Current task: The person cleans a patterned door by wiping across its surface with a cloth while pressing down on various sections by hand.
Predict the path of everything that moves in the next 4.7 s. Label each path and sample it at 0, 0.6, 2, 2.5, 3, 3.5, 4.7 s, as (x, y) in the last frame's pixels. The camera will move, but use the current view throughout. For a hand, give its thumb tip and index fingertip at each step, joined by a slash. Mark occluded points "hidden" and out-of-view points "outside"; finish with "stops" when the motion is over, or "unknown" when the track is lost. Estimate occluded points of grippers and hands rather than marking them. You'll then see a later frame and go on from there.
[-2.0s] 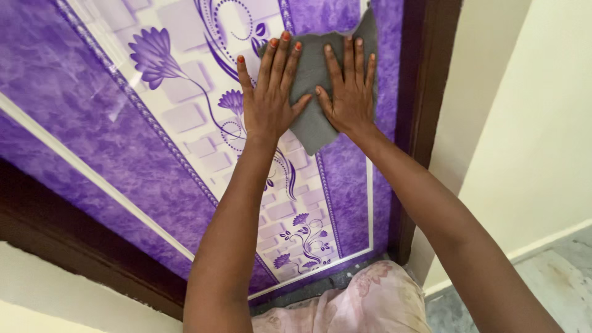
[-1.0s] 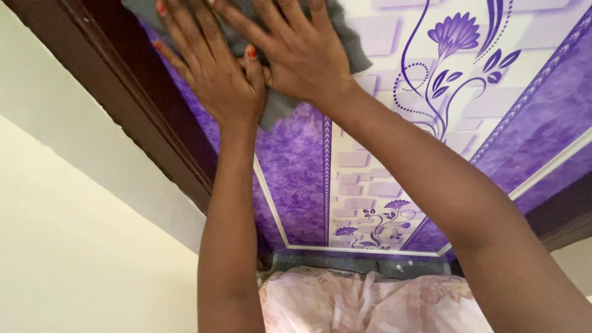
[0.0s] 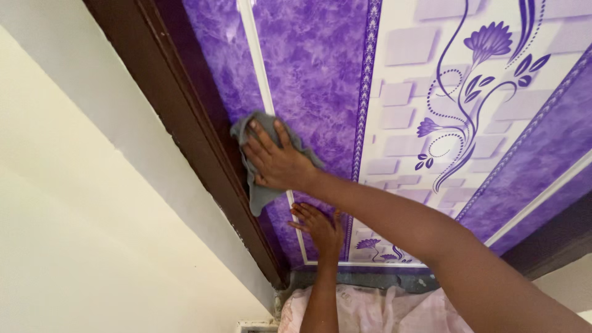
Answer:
gray cleaning cloth: (270, 162) (451, 63) (548, 131) (400, 91) outside outside (341, 37)
left hand: (338, 209)/(301, 204) (335, 208)/(298, 198) (330, 202)/(297, 194) (387, 200)/(367, 180) (387, 202)/(373, 182) (394, 198)/(379, 178) (376, 210)/(360, 187)
right hand: (252, 177)/(247, 146) (415, 86)/(458, 30) (523, 131)/(580, 102) (356, 105)/(374, 61) outside outside (306, 81)/(297, 23)

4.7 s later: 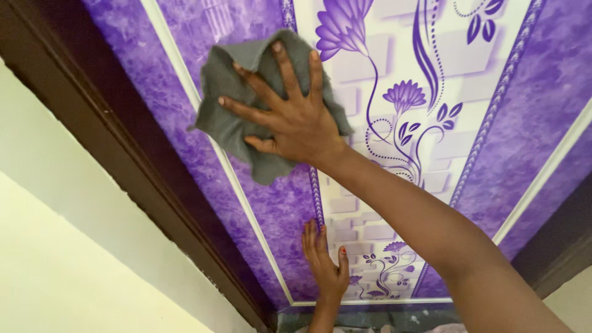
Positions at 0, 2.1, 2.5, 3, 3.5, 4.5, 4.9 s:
gray cleaning cloth: (266, 104) (369, 197) (369, 243) (367, 293) (347, 309) (373, 285) (388, 270)
left hand: (342, 247)/(322, 226) (369, 207)/(349, 181) (361, 258)/(354, 239) (365, 304)/(352, 306) (375, 331)/(348, 316) (401, 318)/(369, 291) (406, 304)/(385, 267)
right hand: (245, 141)/(221, 100) (381, 201)/(385, 181) (364, 249)/(359, 232) (372, 297)/(366, 286) (359, 322)/(351, 312) (376, 295)/(367, 286) (370, 285)/(370, 264)

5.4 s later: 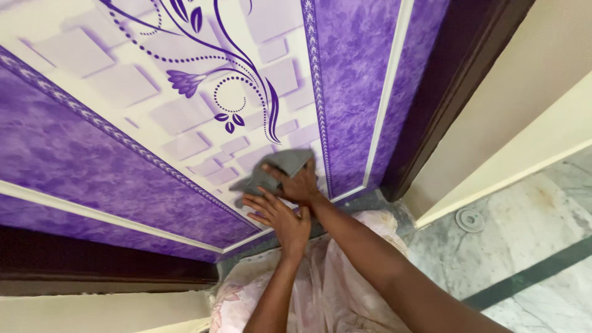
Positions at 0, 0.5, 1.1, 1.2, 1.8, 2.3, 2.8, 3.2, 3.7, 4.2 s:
gray cleaning cloth: (278, 172) (346, 180) (365, 163) (373, 152) (284, 174) (218, 195) (274, 104) outside outside outside
left hand: (303, 203)/(255, 191) (293, 187)/(246, 186) (296, 190)/(252, 183) (298, 191)/(256, 181) (342, 201)/(319, 175) (227, 178)/(183, 182) (314, 117)/(319, 74) outside unknown
right hand: (279, 190)/(273, 168) (338, 161)/(358, 170) (362, 136)/(381, 146) (366, 132)/(388, 139) (280, 186)/(269, 166) (286, 171)/(280, 145) (304, 126)/(313, 99) (303, 128)/(321, 98) (305, 133)/(325, 104) (303, 144)/(323, 113)

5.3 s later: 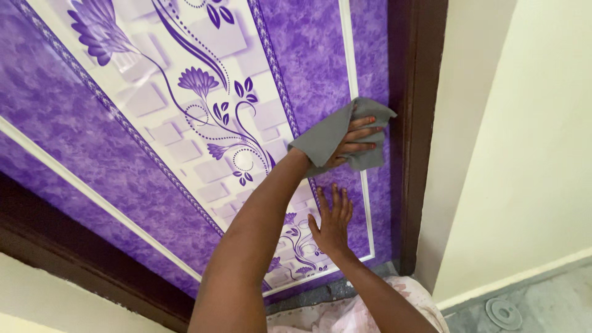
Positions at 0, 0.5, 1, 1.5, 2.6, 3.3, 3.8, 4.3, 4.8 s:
gray cleaning cloth: (342, 137) (315, 51) (116, 87) (123, 226) (291, 208) (185, 141) (153, 208) (129, 258) (77, 72)
left hand: (346, 163)/(375, 146) (337, 78)/(350, 32) (113, 46)/(54, 38) (134, 200)/(99, 196) (254, 236)/(246, 216) (260, 238)/(236, 225) (260, 250)/(235, 239) (254, 254)/(232, 241) (244, 251)/(227, 240)
right hand: (309, 215)/(320, 189) (313, 210)/(323, 189) (319, 220)/(324, 198) (317, 227)/(320, 209) (287, 209)/(306, 186) (163, 150)/(159, 114) unknown

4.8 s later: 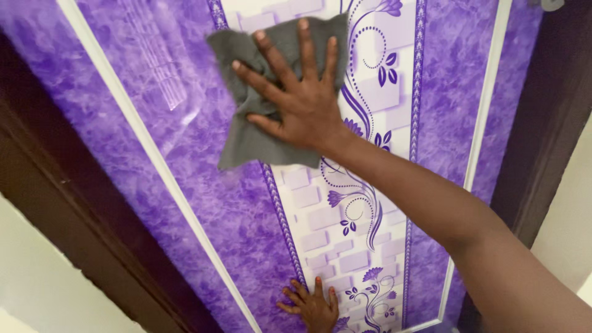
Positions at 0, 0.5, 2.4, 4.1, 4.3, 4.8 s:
gray cleaning cloth: (278, 93) (443, 55) (219, 235) (334, 215) (389, 264) outside
left hand: (331, 288)/(315, 274) (325, 288)/(307, 275) (226, 299)/(161, 297) (347, 329)/(316, 314) (330, 330)/(295, 320) outside
right hand: (244, 119)/(237, 69) (425, 41)/outside (210, 245)/(198, 211) (324, 230)/(318, 193) (366, 291)/(351, 263) outside

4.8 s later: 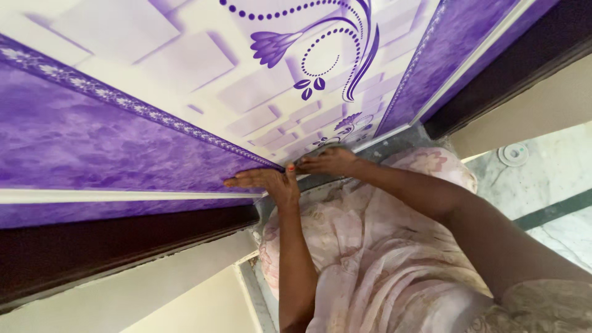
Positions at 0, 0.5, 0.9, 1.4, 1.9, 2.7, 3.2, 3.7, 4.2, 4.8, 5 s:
gray cleaning cloth: (326, 157) (344, 154) (396, 37) (319, 80) (152, 69) outside outside (511, 6) (434, 101) (425, 8) (408, 18)
left hand: (294, 166)/(234, 176) (291, 160)/(233, 175) (287, 149)/(231, 161) (281, 159)/(230, 156) (279, 148)/(225, 158) (270, 165)/(216, 159) (341, 153)/(316, 131) (479, 14)/outside (445, 79)/(519, 14) (359, 45)/outside (382, 21)/outside
right hand: (322, 165)/(300, 168) (347, 161)/(326, 164) (357, 88)/(349, 52) (289, 106)/(283, 69) (121, 95)/(41, 22) unknown

